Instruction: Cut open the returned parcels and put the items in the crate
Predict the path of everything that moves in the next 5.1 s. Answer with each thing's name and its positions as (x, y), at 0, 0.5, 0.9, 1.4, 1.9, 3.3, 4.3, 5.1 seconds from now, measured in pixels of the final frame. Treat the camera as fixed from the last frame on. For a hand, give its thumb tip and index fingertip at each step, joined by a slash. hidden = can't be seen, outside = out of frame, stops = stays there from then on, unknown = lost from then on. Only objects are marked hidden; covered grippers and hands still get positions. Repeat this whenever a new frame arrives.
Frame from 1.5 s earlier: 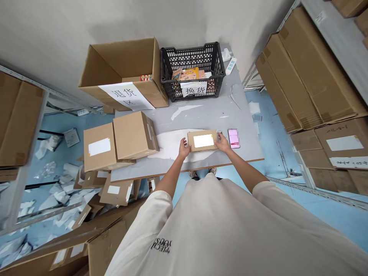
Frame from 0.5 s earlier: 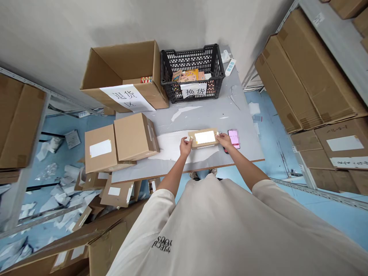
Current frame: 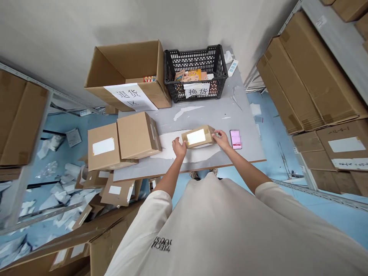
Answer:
small cardboard parcel with white label: (198, 137) (200, 132) (205, 134) (192, 135) (191, 137) (198, 138) stops
red and black utility knife: hidden (225, 143) (225, 143) (225, 143) (225, 143) (228, 144) (192, 138) (200, 137)
left hand: (185, 140)/(181, 136) (197, 139)/(195, 132) (198, 140)/(198, 134) (200, 141)/(197, 133) (180, 145)/(177, 138) (193, 152)/(196, 143) (192, 154)/(194, 143) (191, 155)/(193, 143)
right hand: (212, 134)/(214, 132) (206, 133)/(208, 127) (212, 134)/(216, 132) (203, 134)/(201, 135) (202, 140)/(203, 138) (227, 148)/(228, 144) (197, 139)/(196, 137) (206, 137)/(205, 137)

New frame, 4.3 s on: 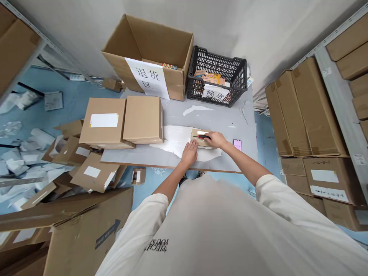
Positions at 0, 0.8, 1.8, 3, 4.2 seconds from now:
red and black utility knife: (204, 136) (211, 137) (235, 141) (233, 145) (231, 145)
left hand: (195, 152)/(199, 142) (194, 152)/(198, 142) (200, 149)/(201, 140) (205, 146)/(208, 139) (207, 138)/(212, 132)
right hand: (205, 138)/(203, 136) (214, 139)/(212, 138) (236, 143)/(234, 144) (227, 146)/(228, 149) (228, 148)/(224, 144)

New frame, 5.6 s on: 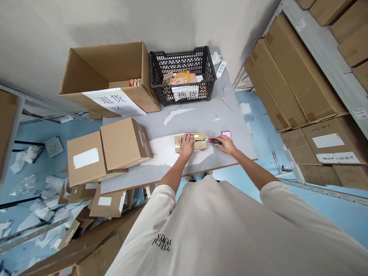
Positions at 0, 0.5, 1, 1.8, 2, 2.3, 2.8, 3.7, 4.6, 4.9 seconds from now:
red and black utility knife: (214, 141) (216, 136) (198, 134) (210, 138) (209, 139) (205, 146) (210, 142) (216, 149) (211, 142) (209, 141)
left hand: (193, 142)/(194, 134) (194, 142)/(194, 134) (188, 152)/(189, 148) (198, 152)/(192, 140) (192, 156)/(198, 142) (191, 153)/(196, 145) (192, 152)/(196, 143) (193, 145)/(194, 138) (191, 139)/(192, 132) (191, 139)/(192, 132)
right hand: (215, 143)/(212, 138) (218, 139)/(216, 134) (200, 138)/(200, 135) (206, 138)/(208, 139) (205, 139)/(207, 139) (202, 144)/(204, 146) (212, 144)/(211, 144) (211, 149)/(214, 150) (212, 144)/(209, 140) (210, 143)/(207, 138)

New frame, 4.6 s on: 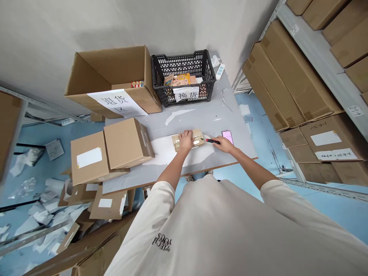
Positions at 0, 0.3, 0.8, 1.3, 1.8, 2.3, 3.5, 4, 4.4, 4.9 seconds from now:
small cardboard parcel with white label: (188, 140) (188, 141) (188, 141) (188, 143) (191, 143) (198, 147) (201, 145) (201, 143) (198, 144) (197, 144)
red and black utility knife: (212, 141) (210, 140) (210, 141) (214, 133) (208, 136) (213, 133) (215, 135) (216, 132) (200, 143) (198, 144)
left hand: (192, 139)/(193, 132) (192, 138)/(193, 132) (192, 138)/(192, 132) (192, 140)/(193, 133) (186, 149)/(180, 139) (187, 147)/(183, 141) (188, 147)/(184, 142) (189, 150)/(189, 146) stops
right hand: (213, 143)/(210, 140) (211, 143)/(208, 138) (211, 143)/(207, 138) (215, 136)/(213, 131) (208, 139)/(208, 136) (211, 137)/(212, 135) (214, 138)/(215, 135) (214, 133)/(213, 132) (200, 144)/(200, 144) (198, 144)/(198, 145)

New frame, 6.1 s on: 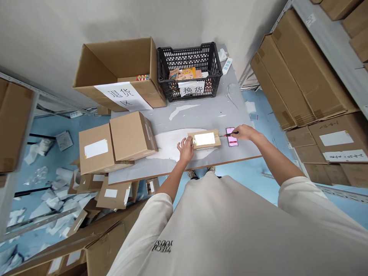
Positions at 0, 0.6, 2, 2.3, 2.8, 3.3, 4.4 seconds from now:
red and black utility knife: (231, 134) (228, 135) (230, 141) (230, 136) (227, 140) (232, 130) (218, 132)
left hand: (191, 147)/(193, 137) (207, 146)/(210, 139) (207, 147)/(208, 138) (205, 139)/(206, 131) (204, 138)/(204, 131) (206, 141)/(204, 131) (202, 139)/(199, 131)
right hand: (231, 136)/(232, 137) (231, 137)/(231, 139) (229, 142)/(232, 144) (231, 138)/(230, 139) (228, 142)/(225, 138) (232, 133)/(231, 129) (214, 135)/(217, 135)

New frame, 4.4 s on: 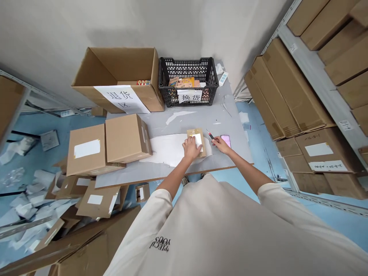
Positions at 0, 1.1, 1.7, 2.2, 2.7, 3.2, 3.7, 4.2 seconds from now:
small cardboard parcel with white label: (196, 143) (189, 146) stops
red and black utility knife: (213, 138) (214, 146) (208, 142) (212, 145) (215, 148) (218, 149) (213, 146) (212, 149)
left hand: (198, 144)/(195, 137) (196, 154)/(200, 145) (196, 154)/(199, 146) (196, 154)/(199, 147) (196, 154)/(200, 147) (196, 153)/(200, 146) (193, 147)/(196, 138) (195, 146)/(197, 137)

